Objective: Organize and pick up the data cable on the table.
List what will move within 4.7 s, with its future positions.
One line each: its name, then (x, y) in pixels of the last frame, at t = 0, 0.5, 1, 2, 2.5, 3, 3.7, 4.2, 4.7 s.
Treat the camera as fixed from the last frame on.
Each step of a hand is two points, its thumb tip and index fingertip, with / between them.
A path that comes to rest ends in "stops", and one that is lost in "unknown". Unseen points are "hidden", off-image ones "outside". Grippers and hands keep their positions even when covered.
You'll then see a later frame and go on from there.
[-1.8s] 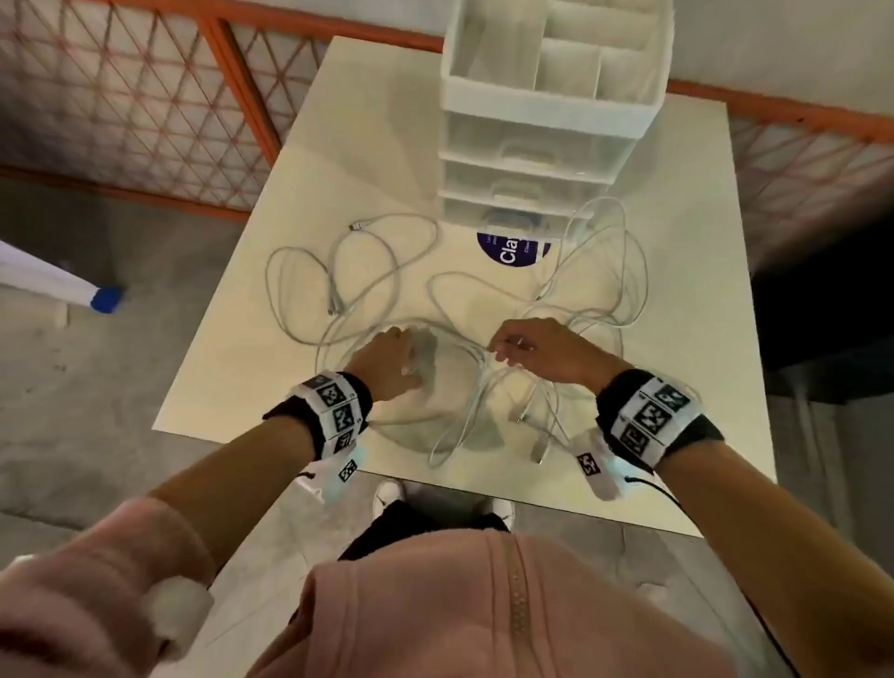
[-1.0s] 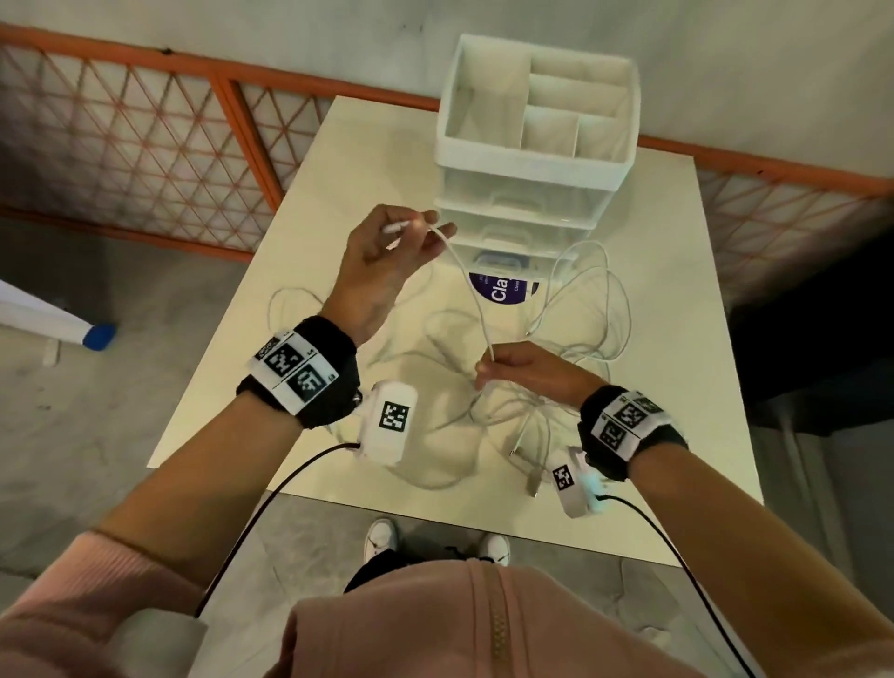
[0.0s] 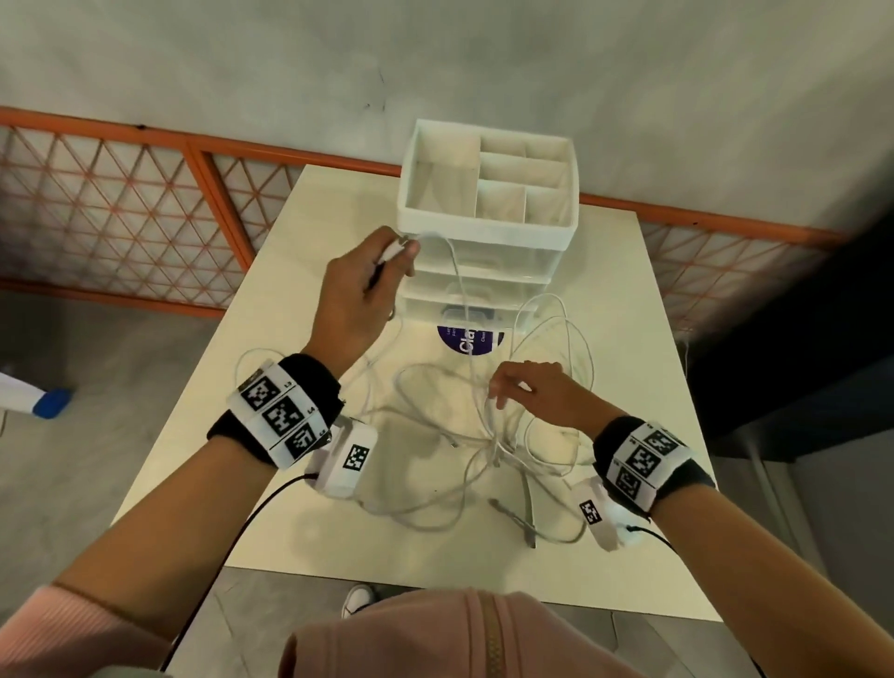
bunch of white data cables: (482, 405) (478, 393) (492, 399) (490, 406) (457, 412) (418, 413) (431, 409) (451, 402) (460, 411)
left hand: (405, 245)/(403, 274) (406, 246)/(402, 271) (454, 292)/(441, 312) (443, 287)/(430, 307) (374, 292)/(362, 316) (372, 321)/(361, 337) (376, 329)/(360, 353) (413, 349)/(397, 327) (445, 319)/(460, 339)
right hand: (494, 385)/(494, 402) (476, 370)/(469, 386) (486, 296)/(485, 310) (511, 349)/(505, 359) (504, 343)/(507, 327) (430, 445)/(442, 428) (468, 366)/(457, 365) (475, 358)/(462, 354) (449, 332)/(462, 306)

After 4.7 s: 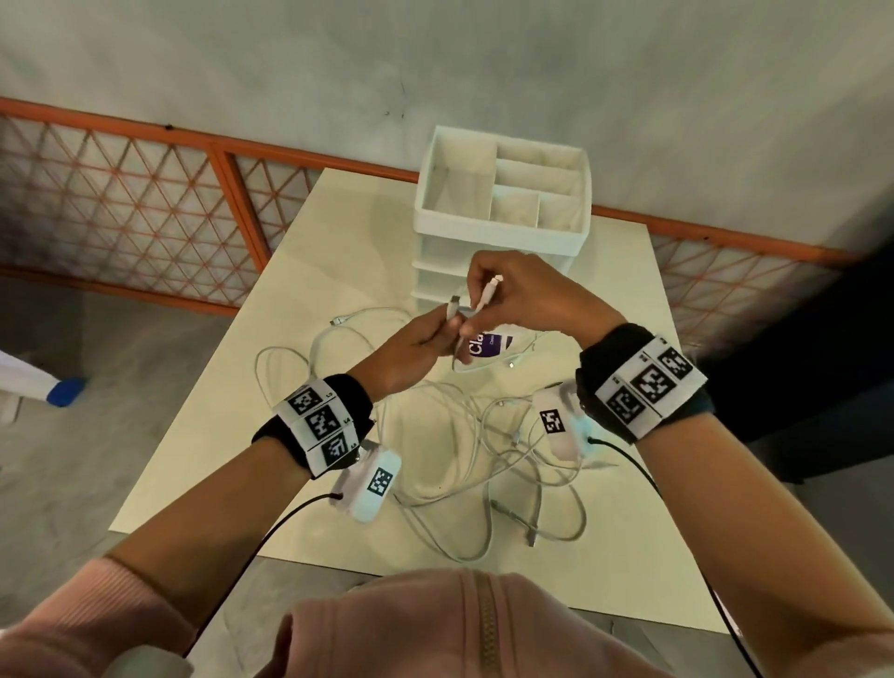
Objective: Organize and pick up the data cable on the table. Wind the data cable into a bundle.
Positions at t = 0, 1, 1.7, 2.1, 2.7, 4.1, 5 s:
bunch of white data cables: (468, 405) (455, 393) (464, 391) (476, 400) (481, 404) (452, 392) (452, 411)
left hand: (457, 315)/(471, 336) (406, 227)/(402, 247) (383, 270)/(369, 261) (386, 340)/(354, 311) (470, 312)/(472, 330) (425, 285)/(418, 295) (445, 354)/(439, 361)
right hand: (461, 328)/(475, 303) (484, 353)/(505, 375) (506, 332)/(531, 359) (545, 254)/(541, 283) (485, 286)/(490, 312) (508, 333)/(499, 341) (513, 395)/(511, 393)

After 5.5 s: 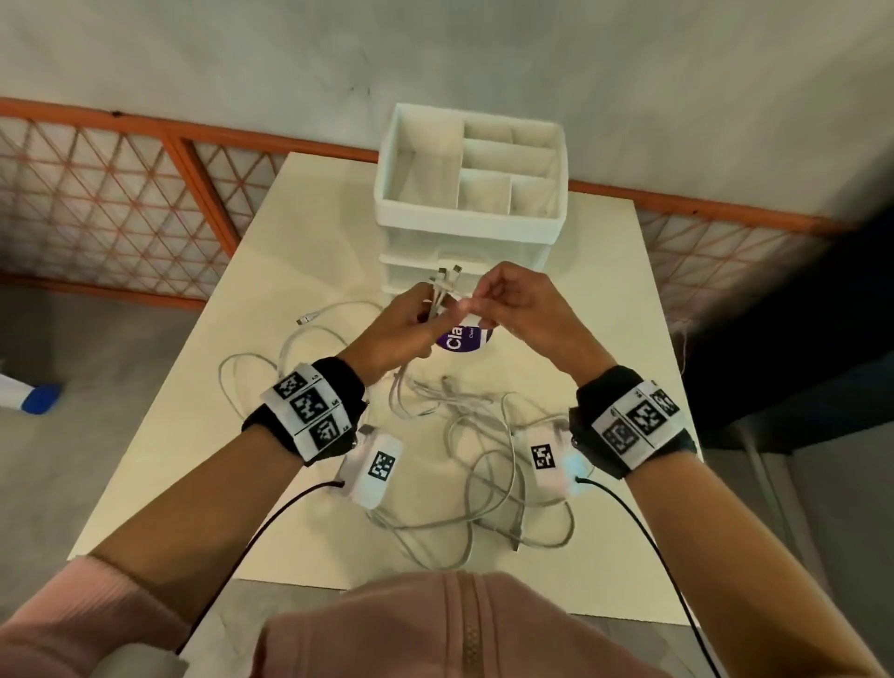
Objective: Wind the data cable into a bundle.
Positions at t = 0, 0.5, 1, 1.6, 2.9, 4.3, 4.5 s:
bunch of white data cables: (454, 398) (442, 388) (442, 377) (466, 377) (458, 391) (450, 367) (439, 376)
left hand: (469, 301)/(458, 315) (418, 229)/(442, 276) (446, 334)/(408, 313) (378, 207)/(366, 231) (474, 322)/(443, 285) (399, 318)/(372, 304) (453, 292)/(423, 256)
right hand: (467, 304)/(479, 298) (425, 335)/(423, 331) (473, 347)/(498, 349) (508, 344)/(531, 361) (475, 292)/(474, 327) (533, 289)/(525, 309) (492, 323)/(491, 344)

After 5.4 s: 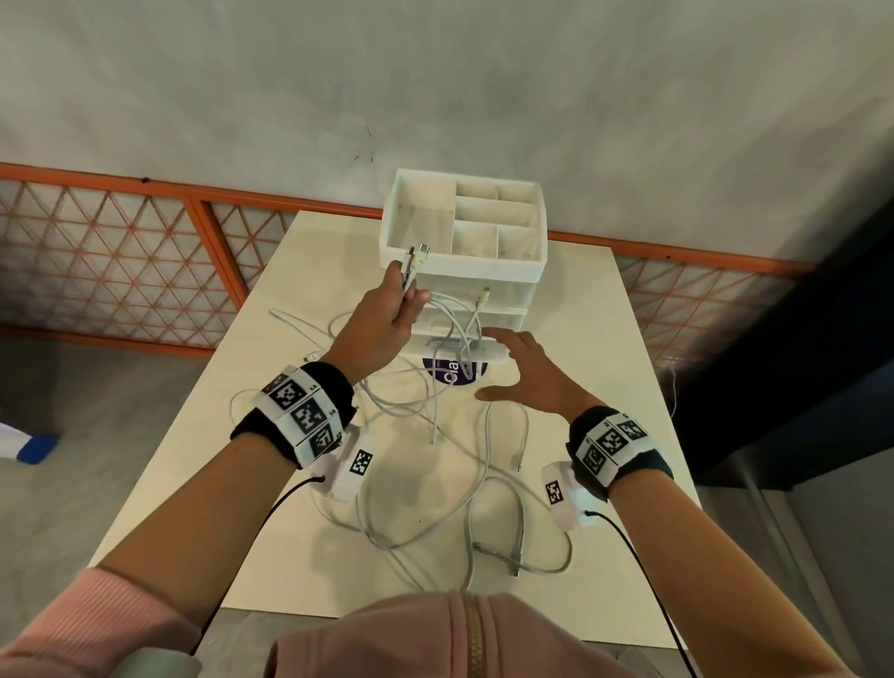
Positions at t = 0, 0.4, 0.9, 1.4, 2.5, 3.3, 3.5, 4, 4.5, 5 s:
bunch of white data cables: (426, 377) (426, 377) (422, 380) (428, 381) (437, 399) (452, 396) (441, 396) (432, 386) (448, 388) (440, 348)
left hand: (427, 289)/(412, 299) (421, 298)/(402, 306) (423, 300)/(406, 301) (426, 295)/(408, 297) (464, 307)/(450, 298) (468, 315)/(466, 316) (472, 325)/(464, 304) (430, 254)/(424, 284) (432, 368)/(415, 369) (347, 248)/(349, 260)
right hand: (473, 396)/(477, 336) (481, 371)/(493, 366) (490, 377)/(516, 378) (524, 382)/(515, 369) (525, 456)/(512, 454) (472, 312)/(468, 300) (458, 298)/(461, 287) (408, 392)/(428, 391) (455, 343)/(467, 349) (473, 373)/(491, 396)

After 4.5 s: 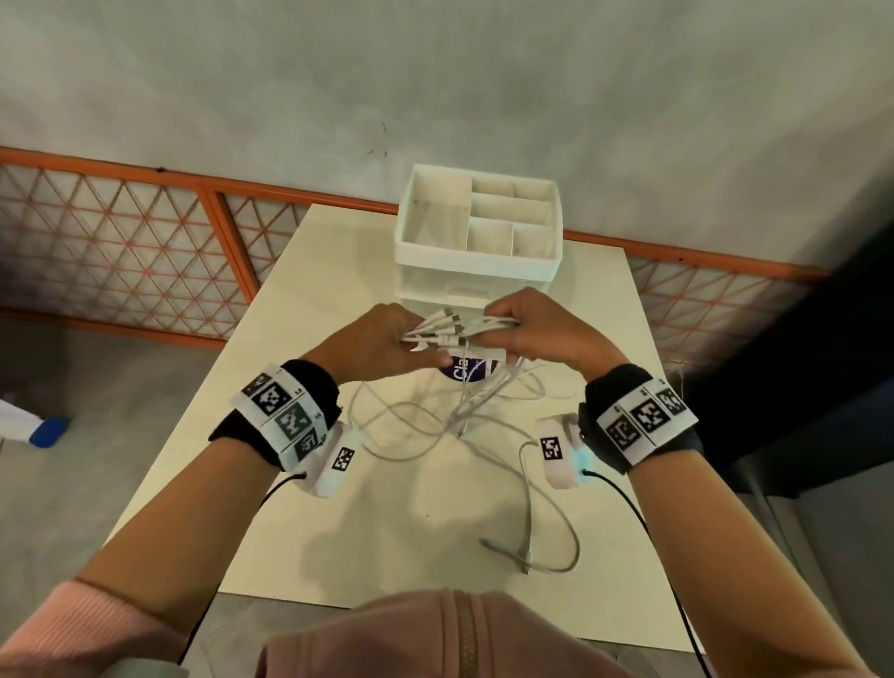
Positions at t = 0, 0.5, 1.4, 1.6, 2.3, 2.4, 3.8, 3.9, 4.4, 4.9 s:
bunch of white data cables: (461, 384) (454, 344) (455, 381) (454, 347) (448, 349) (455, 356) (443, 313) (452, 314) (448, 313) (457, 321)
left hand: (446, 363)/(429, 364) (365, 242)/(367, 254) (472, 310)/(471, 330) (466, 263)/(468, 278) (383, 283)/(367, 283) (437, 298)/(435, 285) (420, 249)/(413, 240) (432, 259)/(427, 251) (417, 246)/(407, 250) (438, 267)/(436, 268)
right hand: (470, 339)/(481, 346) (485, 370)/(502, 394) (473, 288)/(465, 329) (477, 339)/(486, 349) (493, 342)/(495, 362) (483, 346)/(483, 365) (501, 448)/(511, 409) (479, 407)/(499, 367) (475, 374)/(478, 371) (518, 293)/(492, 292)

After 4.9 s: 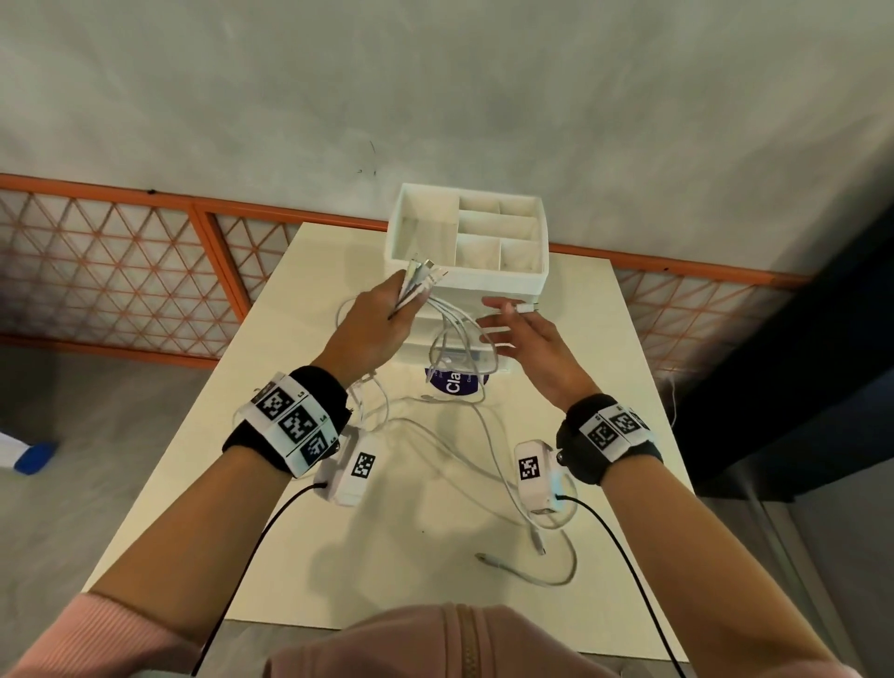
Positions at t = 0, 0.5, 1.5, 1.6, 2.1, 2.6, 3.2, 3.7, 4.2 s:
bunch of white data cables: (447, 335) (448, 339) (438, 315) (436, 316) (439, 320) (401, 393) (376, 454) (373, 410) (397, 407)
left hand: (427, 284)/(425, 285) (418, 269)/(425, 261) (372, 250)/(365, 271) (372, 251)/(364, 267) (378, 261)/(376, 248) (351, 321)/(314, 347) (351, 439)/(316, 450) (369, 326)/(331, 351) (378, 287)/(400, 341)
right hand: (507, 307)/(481, 306) (498, 395)/(511, 403) (490, 375)/(499, 381) (498, 364)/(502, 376) (518, 366)/(521, 380) (461, 448)/(477, 445) (400, 429)/(398, 425) (375, 372)/(384, 363) (389, 394)/(392, 387)

